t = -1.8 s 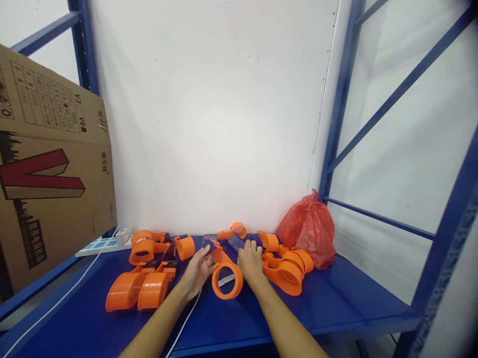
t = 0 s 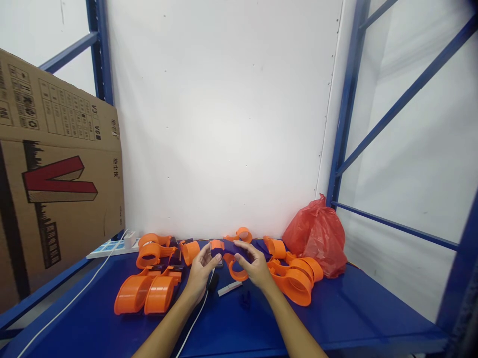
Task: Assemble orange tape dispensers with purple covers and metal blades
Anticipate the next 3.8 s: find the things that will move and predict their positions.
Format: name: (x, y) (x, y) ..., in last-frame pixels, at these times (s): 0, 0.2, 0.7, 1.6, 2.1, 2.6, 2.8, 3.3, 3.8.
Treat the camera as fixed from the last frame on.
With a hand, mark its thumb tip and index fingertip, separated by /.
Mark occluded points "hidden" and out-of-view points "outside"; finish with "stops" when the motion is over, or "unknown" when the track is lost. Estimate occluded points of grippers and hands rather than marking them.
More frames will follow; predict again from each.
orange tape dispenser: (232, 261) (233, 261) (228, 258) (237, 260) (227, 261) (245, 246) (243, 249) (242, 251) (231, 248)
purple plastic cover: (235, 249) (234, 249) (230, 259) (232, 250) (216, 250) (238, 233) (236, 237) (232, 238) (223, 238)
left hand: (221, 253)/(217, 241) (221, 254)/(216, 240) (220, 255)/(214, 246) (223, 256)/(221, 242) (215, 247)/(214, 247) (214, 247)/(214, 248) (219, 250)/(219, 256) (228, 260)/(227, 267) (213, 263)/(214, 254)
right hand: (235, 253)/(234, 244) (235, 253)/(234, 243) (228, 270)/(229, 248) (242, 250)/(236, 245) (233, 268)/(228, 247) (252, 239)/(250, 249) (252, 239)/(255, 254) (254, 239)/(255, 253) (238, 248)/(239, 254)

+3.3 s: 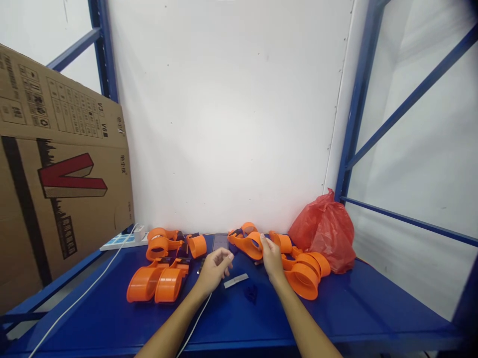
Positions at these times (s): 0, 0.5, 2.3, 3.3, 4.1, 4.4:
orange tape dispenser: (248, 245) (237, 242) (203, 239) stops
orange tape dispenser: (302, 280) (302, 280) (297, 279) (215, 240) (218, 251) (219, 256)
orange tape dispenser: (196, 246) (194, 241) (187, 246) stops
left hand: (235, 254)/(233, 260) (220, 256)/(221, 247) (214, 236)/(215, 234) (214, 231)/(220, 231) (217, 235)/(221, 240) (219, 238)/(218, 242)
right hand: (260, 233)/(261, 248) (244, 242)/(245, 248) (298, 273)/(290, 270) (216, 247)/(213, 232) (249, 279)/(241, 275) (245, 268)/(242, 271)

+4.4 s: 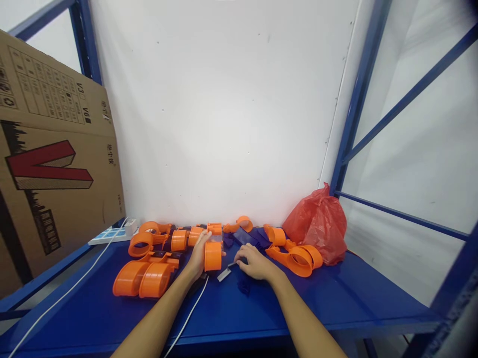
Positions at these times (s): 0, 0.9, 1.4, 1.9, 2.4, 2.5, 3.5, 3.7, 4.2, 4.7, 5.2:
orange tape dispenser: (213, 251) (215, 259) (217, 259) (218, 260) (218, 261) (218, 261) (218, 260) (218, 262) (212, 259) (206, 255) (218, 265)
metal blade: (232, 265) (230, 227) (232, 227) (233, 229) (234, 227) (233, 228) (226, 227) (224, 228) (220, 227) (211, 223) hidden
small black plastic plate: hidden hidden hidden hidden hidden hidden hidden hidden hidden (221, 261) (227, 236)
left hand: (213, 232)/(212, 236) (216, 233)/(218, 235) (216, 232)/(219, 232) (218, 232)/(221, 231) (219, 234)/(223, 230) (219, 234)/(223, 230) (218, 233)/(223, 229) (220, 234)/(224, 231) (215, 230)/(220, 231) (208, 227)/(211, 233) (222, 237)/(221, 233)
right hand: (239, 261)/(236, 264) (235, 229)/(237, 227) (238, 228)/(239, 227) (239, 229)/(239, 227) (239, 228)/(240, 223) (238, 229)/(239, 225) (235, 230)/(232, 230) (233, 231)/(231, 233) (230, 235)/(226, 235) (219, 268)/(213, 260) (227, 238)/(224, 230)

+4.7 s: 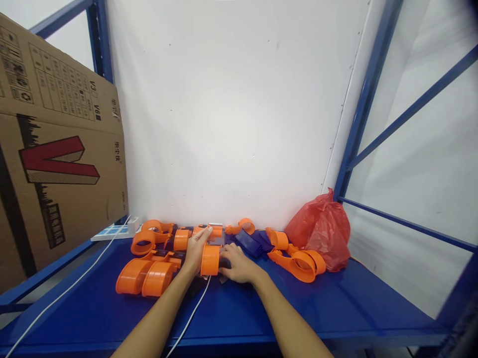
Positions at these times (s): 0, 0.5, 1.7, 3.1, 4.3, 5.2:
orange tape dispenser: (211, 256) (221, 267) (220, 269) (222, 272) (221, 269) (224, 277)
metal blade: (215, 224) hidden (218, 234) (220, 235) (218, 233) hidden
small black plastic plate: (223, 263) (230, 238) (220, 237) (221, 239) (218, 237) (226, 239)
left hand: (212, 228)/(214, 234) (225, 239)/(224, 234) (224, 237)/(223, 238) (229, 241)/(224, 241) (226, 239)/(223, 239) (231, 244)/(224, 230)
right hand: (221, 269)/(215, 261) (230, 240)/(227, 231) (239, 238)/(229, 229) (236, 239)/(234, 242) (229, 243)/(224, 233) (236, 236)/(229, 230)

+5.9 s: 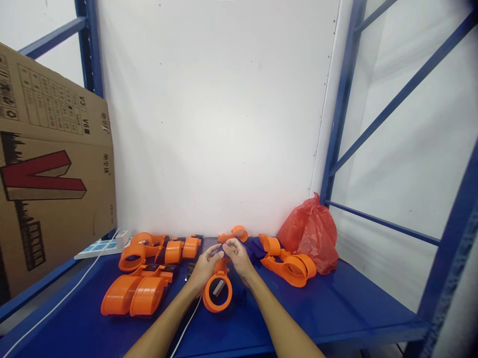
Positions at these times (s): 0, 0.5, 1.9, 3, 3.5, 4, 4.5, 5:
orange tape dispenser: (217, 287) (217, 286) (236, 284) (242, 259) (240, 258) (236, 256) (228, 254) (227, 254)
purple plastic cover: hidden hidden (238, 254) (235, 246) (234, 245) (235, 249) (229, 255) (229, 254)
left hand: (224, 250)/(223, 243) (223, 249)/(225, 246) (221, 254)/(224, 248) (220, 249)/(218, 243) (220, 250)/(218, 243) (219, 255)/(215, 238) (219, 249)/(212, 241) (219, 249)/(211, 242)
right hand: (223, 244)/(225, 245) (223, 244)/(224, 244) (237, 241)/(231, 252) (236, 249)/(234, 242) (236, 248)/(233, 241) (236, 257)/(232, 239) (232, 266)/(226, 244) (232, 265)/(227, 243)

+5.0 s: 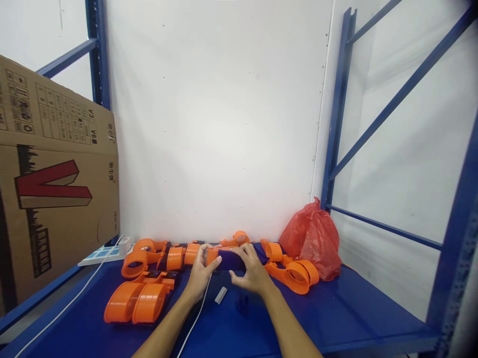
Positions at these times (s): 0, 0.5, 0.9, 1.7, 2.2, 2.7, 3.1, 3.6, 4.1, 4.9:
orange tape dispenser: (227, 260) (233, 269) (233, 262) (247, 271) (244, 267) stops
orange tape dispenser: (293, 277) (293, 277) (293, 277) (293, 277) (290, 277) (281, 255) (234, 244) (209, 263) (211, 266) (213, 280)
purple plastic cover: (231, 261) (226, 246) (216, 252) hidden hidden hidden hidden hidden hidden hidden
metal blade: (221, 294) (221, 294) (221, 294) (221, 294) (221, 294) (221, 294) (221, 294) (221, 294) (225, 274) (232, 246)
left hand: (220, 256)/(213, 248) (220, 256)/(216, 239) (216, 249)/(212, 250) (213, 249)/(213, 250) (215, 251)/(215, 252) (219, 253)/(218, 258) (219, 254)/(223, 244) (204, 245)/(204, 250) (208, 246)/(204, 254) (213, 249)/(213, 260)
right hand: (233, 271)/(228, 249) (237, 250)/(232, 262) (232, 261)/(228, 249) (244, 261)/(251, 268) (286, 267)/(283, 265) (282, 246)/(281, 248) (235, 249)/(232, 246) (223, 260)/(215, 257) (222, 281)/(219, 284) (228, 246)/(226, 246)

